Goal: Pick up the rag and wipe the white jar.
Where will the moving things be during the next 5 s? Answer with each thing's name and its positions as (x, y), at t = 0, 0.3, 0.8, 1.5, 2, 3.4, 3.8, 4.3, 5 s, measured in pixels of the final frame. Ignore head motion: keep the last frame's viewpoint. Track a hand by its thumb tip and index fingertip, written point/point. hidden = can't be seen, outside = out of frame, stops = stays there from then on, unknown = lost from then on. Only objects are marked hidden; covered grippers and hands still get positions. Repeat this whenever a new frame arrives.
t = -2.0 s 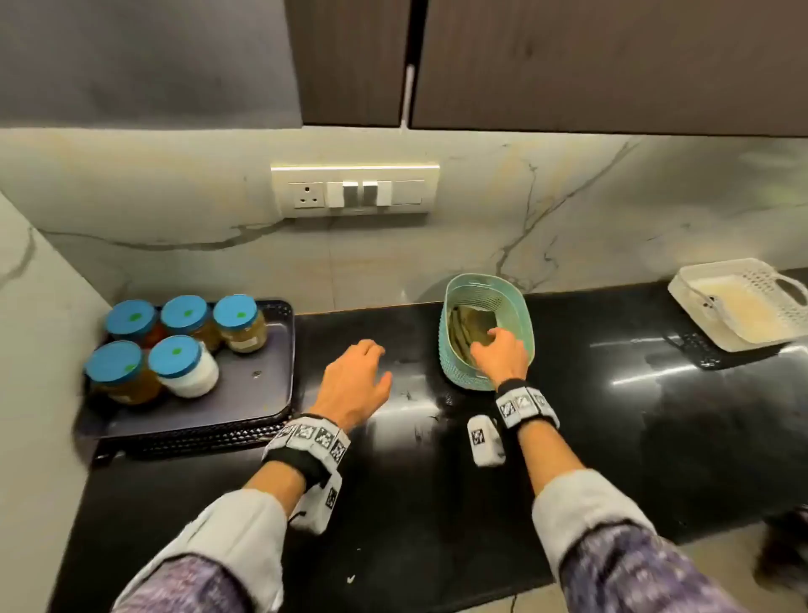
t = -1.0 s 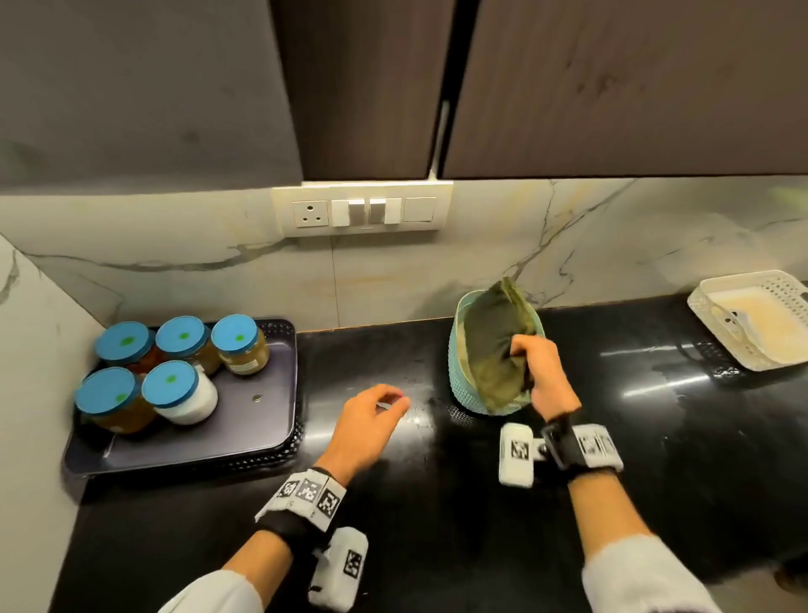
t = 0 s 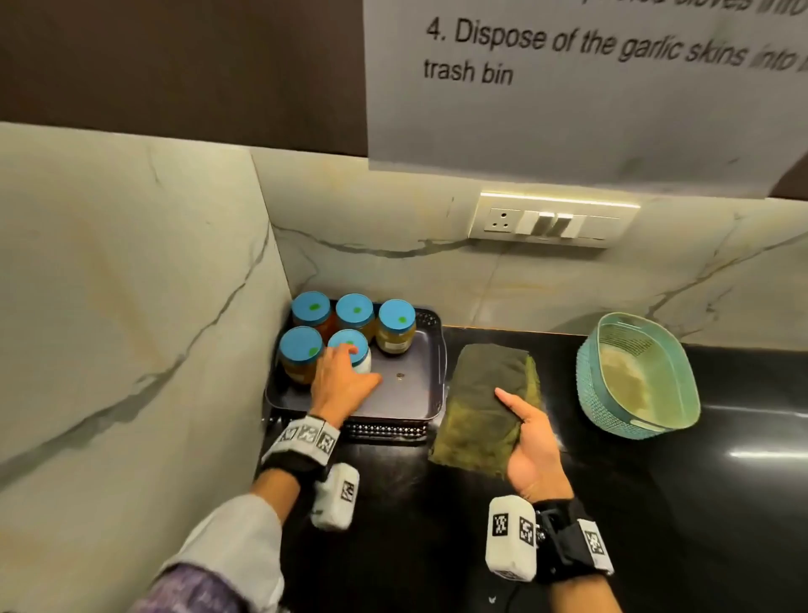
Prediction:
olive green rag: (485, 407) (480, 421) (490, 426) (411, 480) (396, 476) (394, 507) (391, 507) (390, 493) (393, 502)
white salt jar with blue lid: (353, 351) (359, 354) (387, 356) (391, 493) (395, 495) (402, 476) (400, 474) (386, 490) (395, 475)
left hand: (377, 377)/(356, 352) (362, 368)/(352, 323) (399, 379)/(376, 319) (421, 518)/(397, 452) (422, 504)/(400, 442) (410, 488)/(402, 445) (410, 490)/(401, 445) (404, 485)/(402, 457) (408, 492)/(404, 456)
right hand: (495, 395)/(488, 383) (496, 409)/(488, 389) (501, 403)/(495, 395) (430, 523)/(410, 476) (422, 513)/(392, 465) (408, 529)/(388, 503) (404, 523)/(388, 500) (398, 496)/(379, 473) (410, 522)/(391, 500)

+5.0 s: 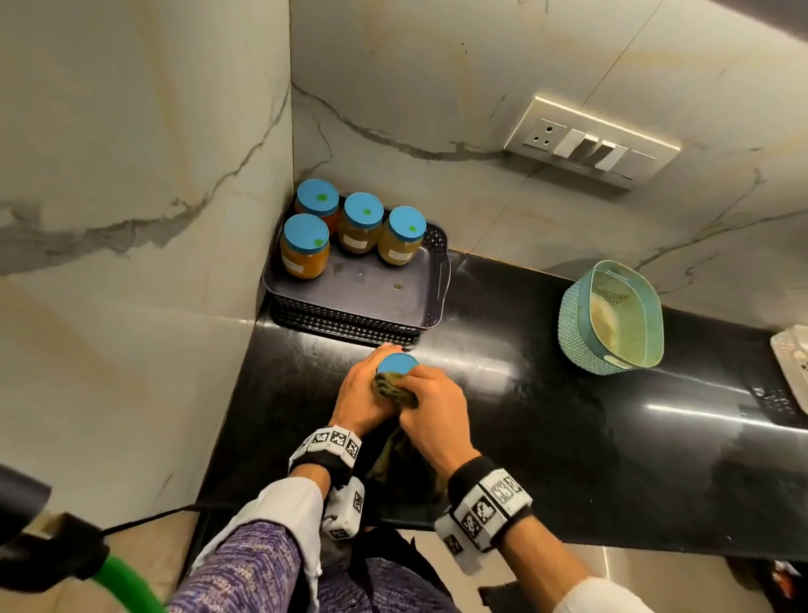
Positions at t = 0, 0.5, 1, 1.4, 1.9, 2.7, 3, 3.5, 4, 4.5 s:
olive green rag: (394, 392) (393, 379) (462, 396) (486, 331) (525, 275) (510, 279) (514, 284) (494, 307) (564, 275) (538, 294)
white salt jar with blue lid: (396, 370) (387, 379) (394, 370) (433, 343) (464, 309) (448, 297) (457, 298) (446, 295) (502, 295) (472, 296)
left hand: (407, 386)/(407, 355) (405, 381)/(405, 357) (422, 384)/(396, 347) (454, 348)/(440, 306) (479, 295)/(468, 265) (457, 270)/(460, 251) (475, 268)/(468, 259) (474, 253)/(459, 247) (541, 240)/(522, 230) (521, 218)/(491, 219)
right hand: (408, 411)/(391, 390) (399, 391)/(387, 371) (474, 359)/(473, 353) (462, 332)/(467, 305) (504, 267)/(479, 261) (492, 287)/(487, 239) (495, 293)/(493, 244) (473, 313)/(486, 247) (483, 311)/(521, 250) (508, 296)/(520, 231)

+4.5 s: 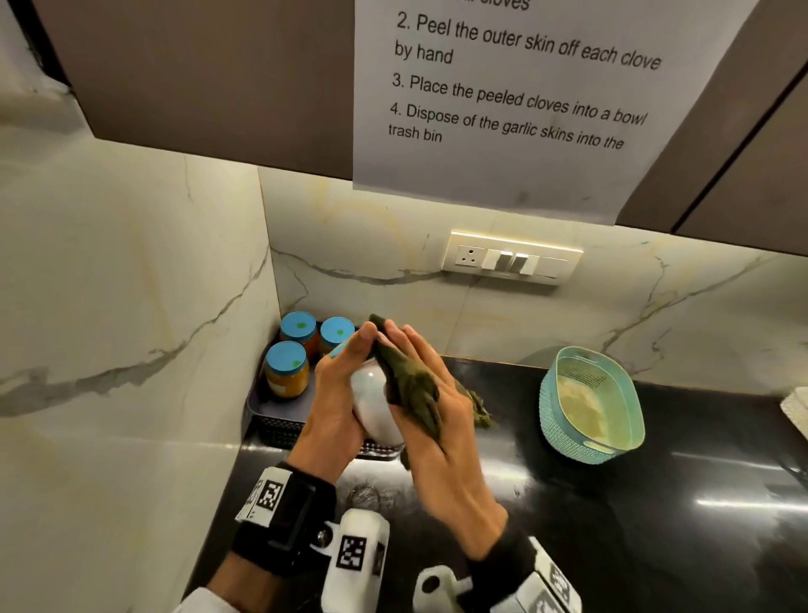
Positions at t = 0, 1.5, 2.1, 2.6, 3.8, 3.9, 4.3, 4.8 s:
olive green rag: (414, 387) (454, 362) (454, 349) (421, 379) (457, 379) (425, 405) (412, 394) (415, 369)
white salt jar with blue lid: (374, 394) (397, 382) (393, 378) (379, 386) (395, 389) (377, 392) (367, 394) (362, 378)
left hand: (384, 332)/(395, 331) (395, 335)/(410, 329) (400, 344)/(414, 327) (394, 318)/(401, 319) (401, 348)/(412, 329) (395, 342)/(406, 330) (380, 333)/(396, 326) (369, 307)/(386, 313)
right hand: (393, 391)/(389, 341) (397, 385)/(411, 346) (417, 344)/(403, 349) (400, 384)/(395, 330) (384, 406)/(409, 352) (378, 404)/(410, 343) (392, 394)/(387, 332) (365, 377)/(390, 320)

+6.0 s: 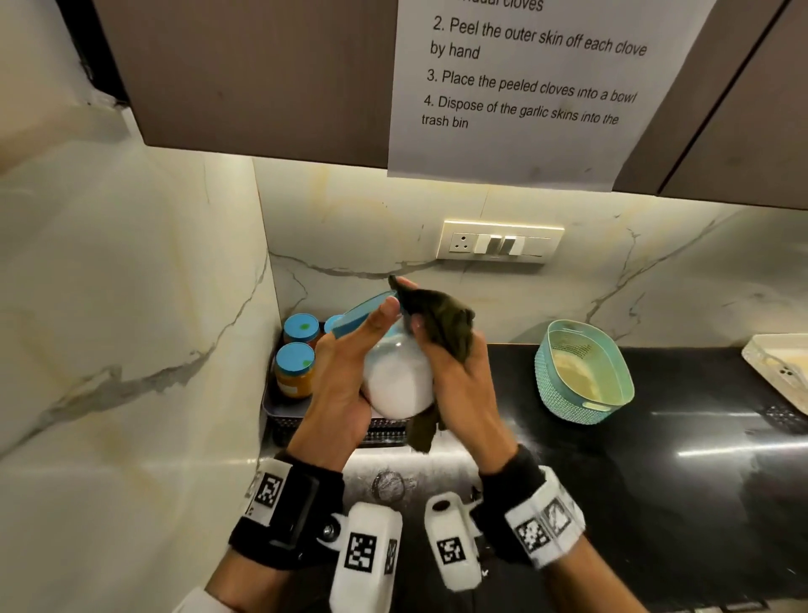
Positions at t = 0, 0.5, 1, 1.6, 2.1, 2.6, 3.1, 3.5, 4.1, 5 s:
olive green rag: (442, 329) (473, 332) (465, 323) (411, 406) (479, 342) (472, 379) (531, 316) (494, 354) (503, 330) (535, 320)
white salt jar with blue lid: (393, 360) (409, 353) (407, 363) (388, 326) (431, 346) (428, 317) (470, 323) (438, 332) (455, 329) (464, 323)
left hand: (399, 306)/(394, 301) (399, 323)/(418, 305) (409, 325)/(420, 314) (383, 297)/(393, 312) (437, 295)/(415, 293) (439, 277)/(426, 304) (491, 287)/(453, 268) (458, 272)/(452, 288) (470, 273)/(447, 279) (467, 272)/(444, 275)
right hand: (415, 336)/(394, 320) (422, 345)/(422, 304) (424, 320)/(417, 313) (381, 407)/(376, 353) (452, 297)/(436, 290) (445, 377)/(447, 322) (496, 345)/(477, 287) (464, 337)/(468, 294) (443, 361)/(469, 284) (468, 337)/(496, 276)

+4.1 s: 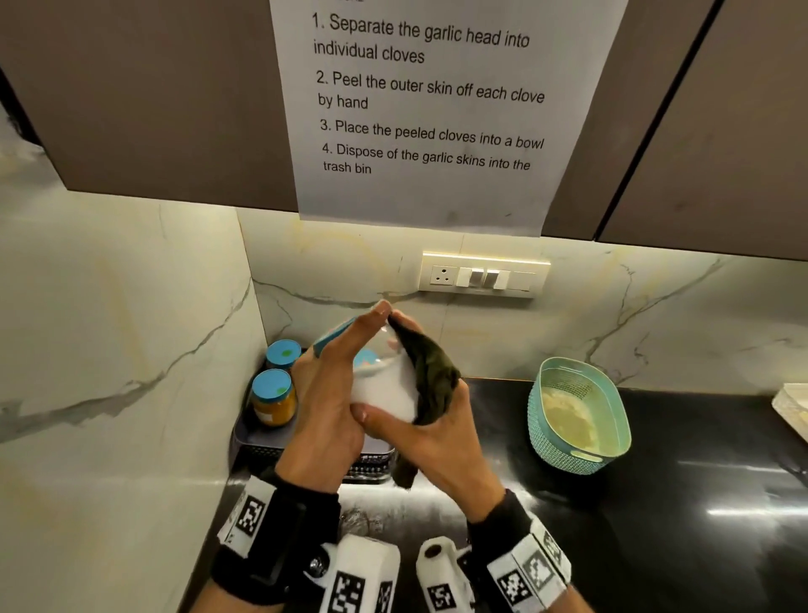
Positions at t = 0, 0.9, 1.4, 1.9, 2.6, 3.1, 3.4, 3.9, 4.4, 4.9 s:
olive green rag: (431, 377) (458, 369) (458, 355) (402, 422) (388, 419) (422, 419) (407, 448) (435, 444) (471, 443) (523, 432)
white salt jar with blue lid: (381, 373) (396, 368) (389, 364) (374, 337) (373, 341) (374, 371) (392, 366) (385, 397) (442, 428) (495, 420)
left hand: (389, 317)/(384, 319) (391, 315)/(388, 313) (386, 308)/(395, 295) (345, 295)/(353, 297) (354, 305)/(326, 289) (381, 348)/(347, 324) (403, 349)/(371, 315) (407, 384)/(377, 353) (467, 421)/(445, 392) (513, 431)/(496, 399)
right hand: (362, 407)/(399, 326) (381, 385)/(424, 320) (394, 355)/(420, 304) (371, 405)/(367, 375) (399, 331)/(357, 327) (441, 358)/(409, 355) (422, 354)/(383, 348) (449, 393)/(423, 386) (415, 462)/(459, 411) (477, 442)/(511, 407)

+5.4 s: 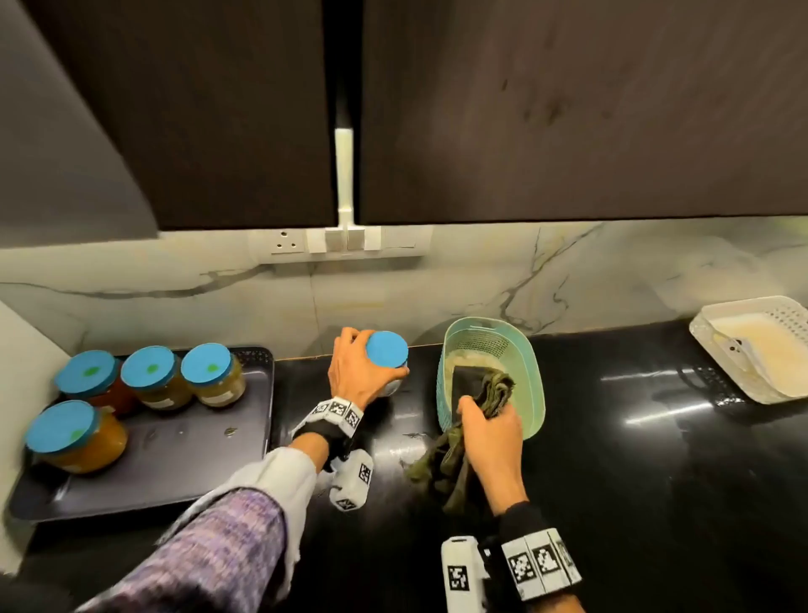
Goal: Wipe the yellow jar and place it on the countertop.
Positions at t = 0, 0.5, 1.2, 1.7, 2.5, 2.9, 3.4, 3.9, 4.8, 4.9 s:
olive green rag: (457, 436) (478, 469) (354, 444) (197, 479) (203, 559) (206, 597) outside outside outside (119, 596)
white salt jar with blue lid: (386, 360) (395, 347) stops
yellow-orange jar with blue lid: (77, 437) (77, 437) (77, 437) (88, 424) (189, 572) (178, 574) (182, 570) (181, 568) (186, 564) hidden
left hand: (408, 371)/(377, 342) (415, 352)/(379, 334) (281, 437)/(278, 429) (101, 441)/(64, 408) (196, 609)/(171, 546) (185, 606)/(177, 546) (161, 590)/(176, 544) (162, 591)/(169, 548) (180, 598)/(173, 558) (170, 583)/(173, 566)
right hand: (465, 402)/(463, 399) (482, 427)/(491, 434) (346, 418)/(347, 411) (193, 444)/(201, 434) (205, 588)/(181, 528) outside/(189, 576) outside outside outside outside

